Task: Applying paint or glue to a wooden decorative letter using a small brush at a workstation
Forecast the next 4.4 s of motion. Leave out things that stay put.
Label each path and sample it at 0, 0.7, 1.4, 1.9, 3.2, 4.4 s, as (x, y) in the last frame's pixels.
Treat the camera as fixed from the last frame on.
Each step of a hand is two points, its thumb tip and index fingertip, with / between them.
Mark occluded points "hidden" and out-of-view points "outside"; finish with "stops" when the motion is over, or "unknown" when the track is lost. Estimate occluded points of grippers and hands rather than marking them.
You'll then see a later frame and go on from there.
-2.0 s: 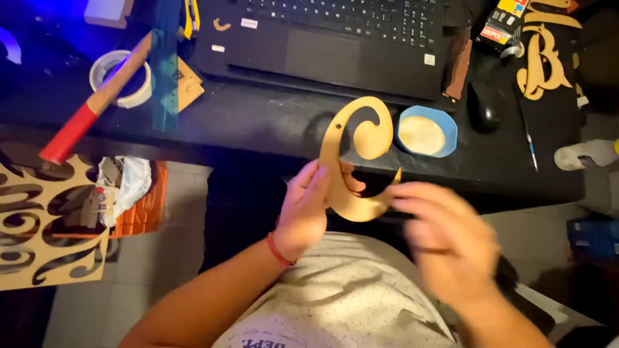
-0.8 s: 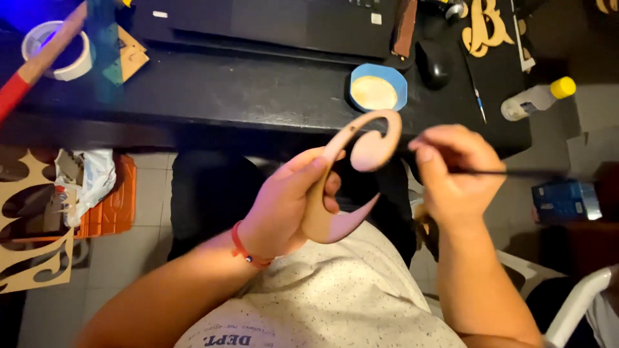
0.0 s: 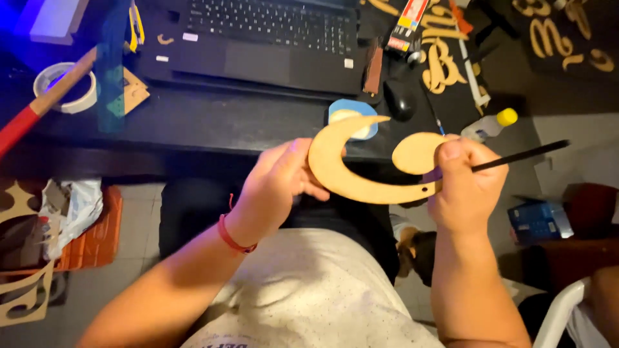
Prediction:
wooden letter C: (372, 179) (349, 191) (353, 198) (353, 203) (353, 182) (347, 177)
black-handled paintbrush: (508, 159) (446, 268) (441, 265) (447, 283) (429, 272) (424, 252)
left hand: (304, 140)/(330, 142) (321, 151)/(324, 126) (310, 165)/(336, 137) (320, 161)/(338, 145) (370, 205)/(380, 206) (353, 198)/(362, 201)
right hand: (443, 144)/(446, 175) (402, 209)/(403, 231) (405, 221)/(401, 237) (403, 229)/(400, 240) (399, 244)/(389, 217) (385, 217)/(375, 225)

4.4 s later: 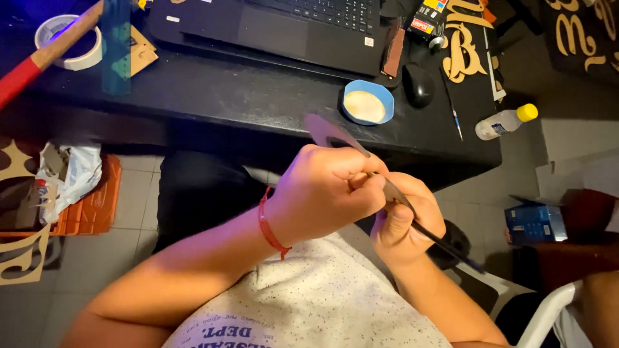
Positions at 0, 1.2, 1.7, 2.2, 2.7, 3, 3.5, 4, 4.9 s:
wooden letter C: (363, 157) (345, 175) (277, 130) (258, 154) (263, 155) (265, 152) (255, 161) (227, 157) (291, 147)
black-handled paintbrush: (435, 240) (436, 175) (440, 125) (504, 105) (383, 98) (373, 101) stops
folded brown sandpaper: (393, 49) (393, 49) (393, 49) (393, 49) (393, 49) (393, 49) (393, 49) (410, 27) (309, 140)
left hand: (369, 178)/(378, 182) (320, 186)/(339, 180) (259, 143)/(257, 127) (235, 157)/(247, 171) (243, 151)/(249, 170) (252, 159)/(249, 134) (249, 167)/(242, 138) (219, 162)/(213, 140) (280, 142)/(277, 130)
right hand: (399, 201)/(385, 209) (412, 168)/(393, 206) (444, 132)/(443, 131) (490, 108)/(479, 104) (401, 111)/(391, 99) (392, 116)/(377, 102) (407, 69)/(403, 71) (410, 40)/(410, 41) (308, 152)/(312, 138)

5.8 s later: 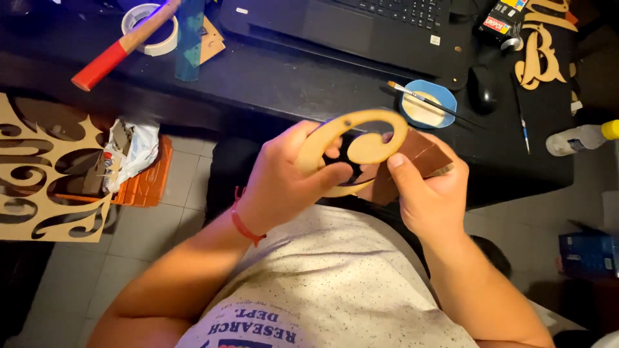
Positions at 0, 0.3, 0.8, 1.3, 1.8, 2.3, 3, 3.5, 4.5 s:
wooden letter C: (350, 145) (345, 172) (377, 195) (374, 197) (369, 196) (377, 206) (376, 206) (375, 210) (365, 164)
folded brown sandpaper: (414, 162) (413, 175) (394, 199) (398, 200) (436, 189) (420, 199) (398, 212) (400, 219) (375, 209)
left hand: (351, 167)/(335, 145) (358, 185)/(337, 166) (385, 210)/(337, 192) (385, 210)/(335, 189) (379, 210)/(349, 187) (383, 215)/(356, 200) (378, 224)/(365, 177) (377, 227)/(366, 174) (374, 176)/(356, 160)
right hand: (389, 158)/(398, 141) (384, 175)/(379, 167) (367, 195)/(369, 185) (370, 202)/(375, 187) (405, 200)/(402, 193) (391, 192)/(384, 191) (377, 217)/(380, 197) (377, 219)/(374, 209) (372, 199)/(359, 198)

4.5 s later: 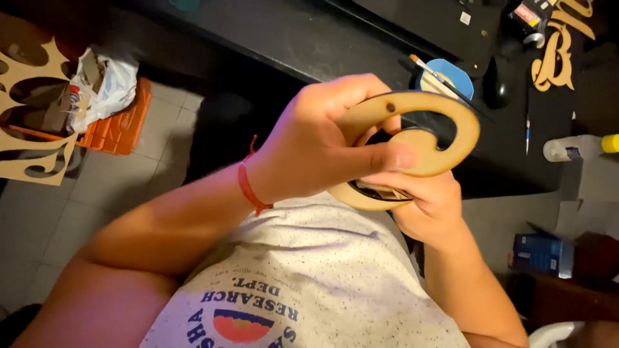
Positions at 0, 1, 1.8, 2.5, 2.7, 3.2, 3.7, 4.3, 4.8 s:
wooden letter C: (401, 140) (385, 114) (337, 145) (358, 187) (354, 215) (399, 257) (371, 219) (402, 141) (389, 146)
folded brown sandpaper: (382, 191) (452, 177) (441, 175) (501, 156) (438, 214) (449, 205) (458, 197) (440, 196) (410, 205)
left hand: (412, 155)/(389, 134) (371, 95)/(372, 58) (373, 172)/(376, 154) (374, 201)/(385, 169) (378, 200)/(391, 187) (400, 233)/(421, 230) (390, 198)/(403, 195) (348, 157)/(366, 109) (378, 155)/(384, 99)
right hand: (380, 181)/(367, 178) (431, 161)/(417, 176) (420, 192)/(440, 122) (452, 184)/(435, 151) (457, 192)/(430, 182) (368, 176)/(349, 163) (432, 187)/(420, 154) (466, 159)/(476, 139) (420, 182)/(427, 183)

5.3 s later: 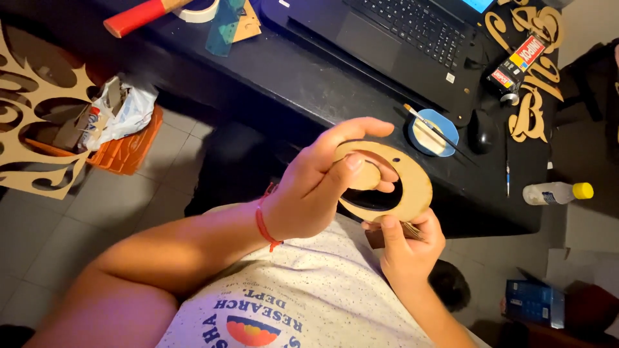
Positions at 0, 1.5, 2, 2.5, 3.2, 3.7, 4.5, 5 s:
wooden letter C: (385, 181) (385, 184) (381, 187) (390, 187) (394, 187) (363, 187) (374, 233) (370, 226)
folded brown sandpaper: (399, 232) (394, 244) (386, 239) (399, 243) (399, 243) (380, 232) (388, 220) (382, 224)
left hand: (356, 154)/(386, 130) (360, 131)/(373, 127) (381, 181)/(384, 123) (359, 133)/(383, 135) (362, 142)/(388, 134) (341, 164)/(351, 161) (371, 173)/(360, 178) (371, 193)/(361, 175)
right hand: (389, 218)/(397, 218) (372, 227)/(366, 230) (381, 218)/(385, 235) (375, 227)/(373, 229) (377, 227)/(375, 231) (379, 193)/(360, 203) (394, 204)/(402, 195) (383, 207)/(384, 195)

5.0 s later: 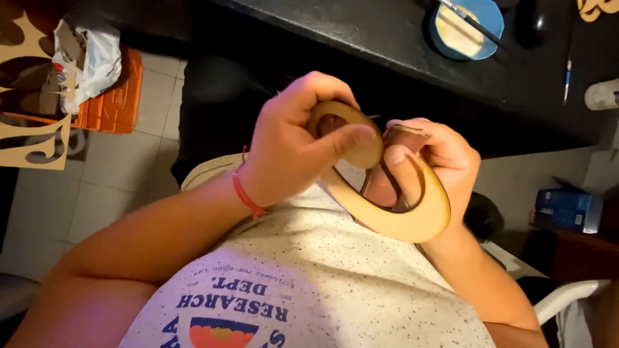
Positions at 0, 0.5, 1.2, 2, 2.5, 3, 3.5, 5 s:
wooden letter C: (372, 179) outside outside outside outside outside outside hidden
folded brown sandpaper: (392, 169) (428, 83) (364, 21) outside outside (343, 6) (345, 20) hidden
left hand: (371, 133)/(357, 107) (312, 25)/(297, 45) (338, 39)/(331, 27) (336, 36)/(330, 20) (334, 25)/(321, 25) (336, 40)/(328, 25) (333, 65)/(309, 12) unknown
right hand: (392, 147)/(395, 129) (435, 92)/(433, 71) (374, 30)/(365, 15) outside (316, 4)/outside (358, 23)/outside (351, 34)/(346, 10) (311, 47)/(305, 43)

